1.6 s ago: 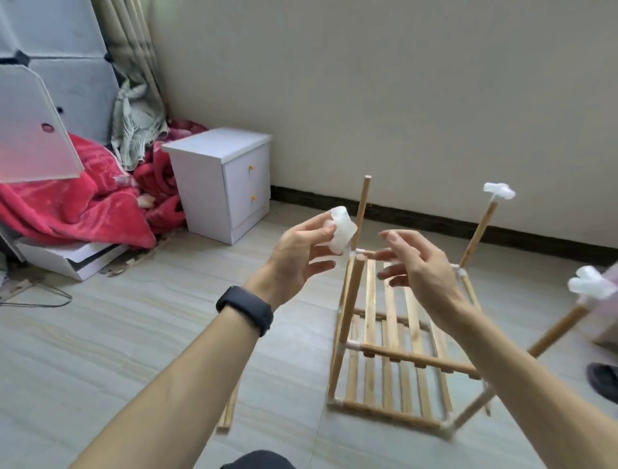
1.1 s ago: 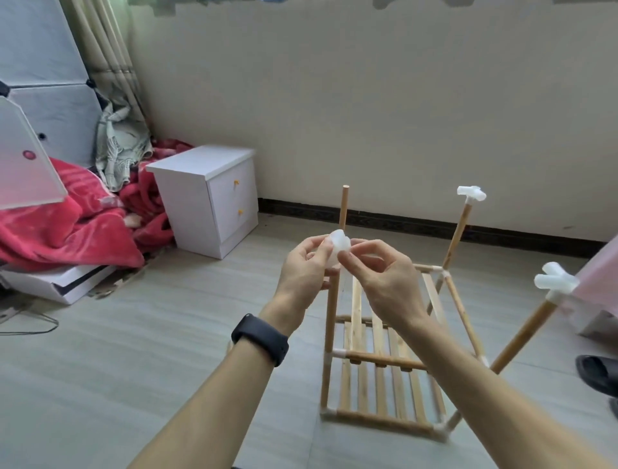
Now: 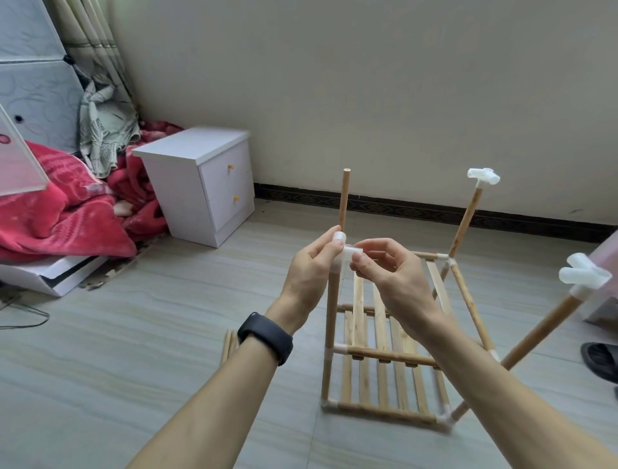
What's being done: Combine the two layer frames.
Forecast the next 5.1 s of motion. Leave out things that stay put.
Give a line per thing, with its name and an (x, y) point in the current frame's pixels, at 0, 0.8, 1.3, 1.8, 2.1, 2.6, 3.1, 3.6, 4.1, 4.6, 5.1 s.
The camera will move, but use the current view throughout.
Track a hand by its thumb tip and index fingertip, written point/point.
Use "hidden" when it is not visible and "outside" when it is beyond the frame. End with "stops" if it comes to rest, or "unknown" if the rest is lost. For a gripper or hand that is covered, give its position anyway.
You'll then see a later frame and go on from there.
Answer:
wooden slatted rack frame: (388, 327) (388, 327) (398, 321) (379, 306) (385, 316) (398, 312) (395, 315) (377, 314) (387, 319) stops
white plastic corner connector: (342, 250) (343, 249) (560, 270) stops
white plastic corner connector: hidden hidden hidden hidden hidden hidden hidden outside (276, 307) (347, 216) (338, 231)
left hand: (340, 237)/(341, 228) (343, 239)/(338, 241) (309, 252)/(325, 264) (327, 330)/(339, 305) (348, 344)/(356, 322) (365, 344)/(374, 322) (234, 458)/(229, 430) outside (272, 300)/(271, 292) (348, 212)/(340, 192) (335, 234)/(328, 213)
right hand: (355, 254)/(355, 247) (358, 256)/(357, 252) (307, 344)/(335, 329) (362, 381)/(373, 384) (454, 362)/(452, 352) (487, 353)/(489, 353) (318, 341)/(333, 315) (317, 331)/(329, 316) (344, 302)/(354, 291) (347, 234)/(338, 233) (338, 249)/(336, 235)

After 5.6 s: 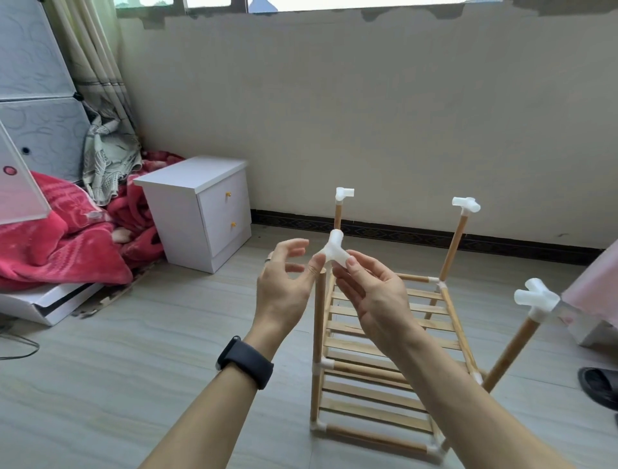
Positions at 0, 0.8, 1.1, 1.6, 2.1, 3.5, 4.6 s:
wooden slatted rack frame: (381, 348) (381, 348) (381, 348) (381, 348) (381, 348) (385, 329) (378, 323)
white plastic corner connector: (334, 250) (331, 255) (333, 255) (335, 256) (342, 261) (341, 270) (348, 275)
left hand: (323, 252)/(309, 236) (326, 258)/(325, 237) (328, 259)/(325, 242) (325, 264)/(319, 256) (331, 241)/(337, 233) (324, 256)/(340, 282) (333, 249)/(339, 259)
right hand: (348, 262)/(343, 255) (342, 254)/(336, 251) (343, 256)/(338, 254) (341, 258)/(336, 254) (326, 338)/(344, 321) (321, 362)/(349, 373) (321, 358)/(346, 367)

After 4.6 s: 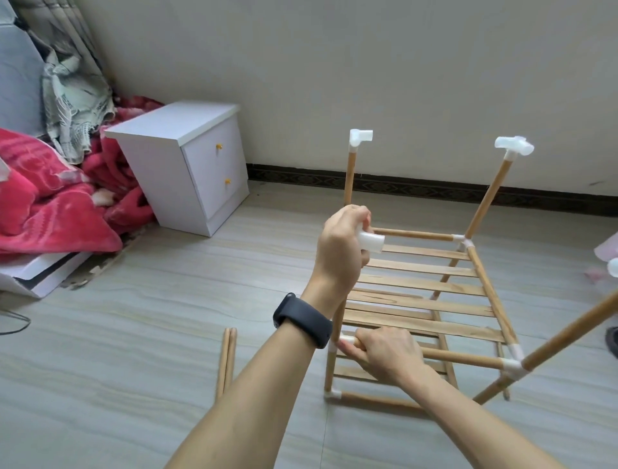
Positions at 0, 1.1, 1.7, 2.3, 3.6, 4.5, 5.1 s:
wooden slatted rack frame: (415, 305) (425, 299) (421, 303) (430, 304) (409, 303) (424, 326) (424, 326)
white plastic corner connector: (368, 241) (367, 239) (372, 244) (373, 241) (346, 225) stops
wooden rod: (223, 366) (223, 366) (223, 366) (223, 366) (224, 374) (299, 216) (589, 264)
left hand: (361, 214)/(369, 228) (357, 209)/(370, 229) (353, 214)/(367, 235) (346, 215)/(366, 234) (231, 429)/(229, 414) (241, 283)/(246, 264) (351, 204)/(346, 217)
right hand: (340, 341)/(367, 346) (340, 342)/(366, 348) (341, 348)/(372, 352) (342, 346)/(370, 352) (353, 366)/(347, 327) (358, 309)/(368, 293) (552, 227)/(509, 242)

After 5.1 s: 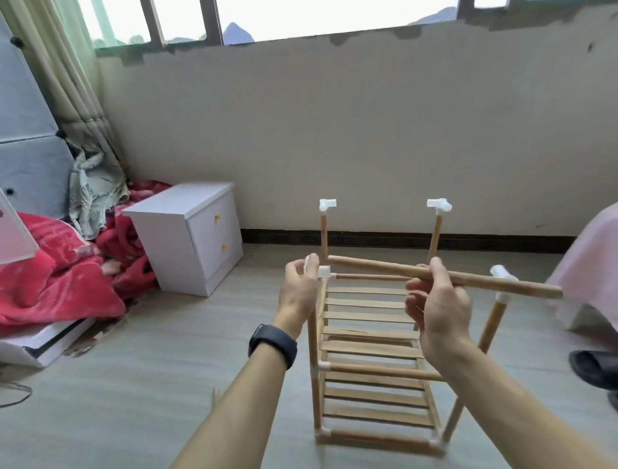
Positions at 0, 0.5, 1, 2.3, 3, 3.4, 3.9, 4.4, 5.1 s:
wooden slatted rack frame: (375, 334) (375, 334) (375, 334) (375, 334) (431, 356) (424, 360) (401, 342) (393, 338) (387, 342)
white plastic corner connector: (503, 277) (503, 277) (503, 277) (503, 277) (514, 299) (503, 299) (498, 298) (493, 288) (317, 211)
white plastic corner connector: (318, 269) (315, 271) (311, 272) (310, 274) (310, 274) (310, 274) (313, 275) (315, 276) (423, 323)
wooden rod: (444, 277) (429, 281) (423, 279) (401, 282) (392, 285) (388, 288) (404, 287) (395, 285) (374, 207)
left hand: (315, 254)/(315, 264) (307, 257)/(319, 284) (303, 260)/(317, 279) (473, 294)/(470, 255) (494, 296)/(481, 279) (493, 307)/(483, 292) (330, 254)/(324, 240) (313, 264)/(315, 276) (320, 256)/(308, 255)
right hand: (435, 258)/(415, 270) (431, 265)/(413, 279) (421, 262)/(411, 274) (542, 270)/(524, 291) (533, 283)/(507, 318) (516, 282)/(493, 311) (502, 280)/(499, 308) (491, 276)/(488, 296) (441, 311)/(395, 330)

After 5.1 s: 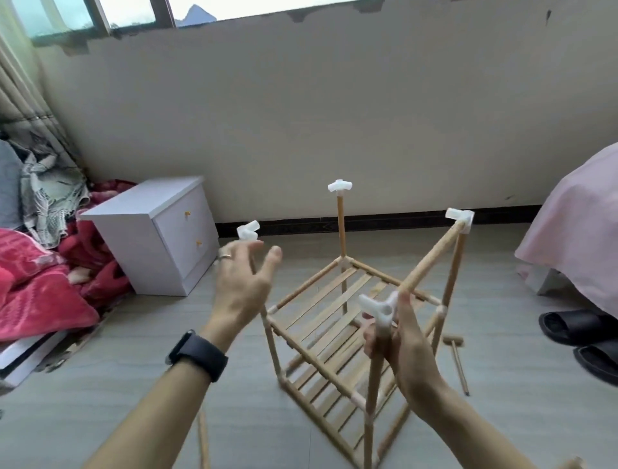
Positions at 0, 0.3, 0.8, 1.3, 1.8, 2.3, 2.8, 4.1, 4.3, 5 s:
wooden slatted rack frame: (352, 329) (356, 332) (343, 328) (345, 324) (355, 323) (347, 319) (343, 323) (343, 327) stops
white plastic corner connector: (381, 308) (427, 307) (440, 237) (398, 187) stops
wooden rod: (204, 440) (204, 440) (204, 440) (204, 440) (204, 440) (204, 440) (204, 440) (191, 375) (133, 306) (371, 277)
left hand: (279, 246)/(268, 247) (241, 227)/(243, 241) (267, 268)/(291, 288) (319, 246)/(320, 262) (259, 258)/(267, 269) (251, 260)/(263, 272) (218, 306)/(230, 306) (215, 425)/(211, 411) (189, 348)/(189, 325) (252, 257)/(265, 272)
right hand: (400, 293)/(359, 315) (443, 290)/(421, 317) (460, 226)/(430, 238) (423, 291)/(370, 312) (467, 256)/(446, 286) (450, 247)/(432, 279) (418, 341)/(428, 347) (274, 385)/(275, 341) (290, 312)/(293, 316) (386, 255)/(367, 265)

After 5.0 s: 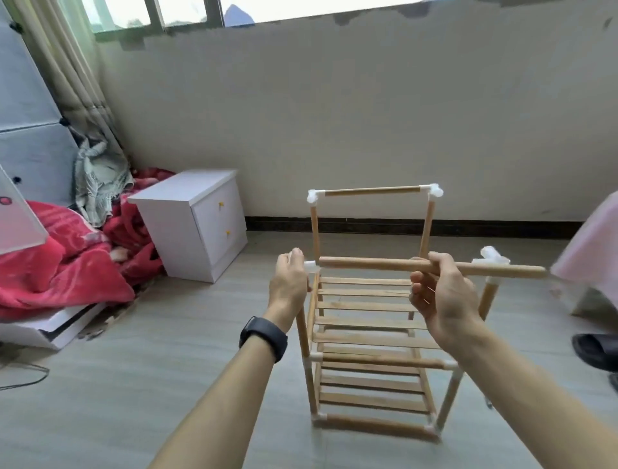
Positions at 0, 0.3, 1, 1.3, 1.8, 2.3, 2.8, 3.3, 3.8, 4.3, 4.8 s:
wooden slatted rack frame: (372, 329) (372, 329) (372, 329) (372, 329) (372, 329) (387, 323) (387, 324) (386, 324) (374, 319) stops
wooden rod: (432, 266) (422, 269) (418, 276) (403, 273) (426, 262) (452, 248) (448, 250) (434, 255) (406, 245) (402, 251) (404, 256)
left hand: (296, 246)/(305, 262) (295, 252)/(304, 266) (292, 254)/(303, 268) (290, 252)/(301, 266) (399, 280)/(384, 254) (386, 269)/(364, 265) (381, 268)/(361, 265) (387, 265)/(365, 261) (297, 245)/(299, 250) (301, 250)/(305, 259) (297, 246)/(305, 261)
right hand: (429, 253)/(409, 262) (419, 257)/(407, 268) (411, 258)/(396, 272) (396, 259)/(383, 272) (557, 244)/(528, 277) (490, 255)/(483, 280) (496, 257)/(484, 281) (485, 260)/(476, 279) (470, 249)/(475, 270) (469, 247)/(475, 264) (475, 251)/(472, 274)

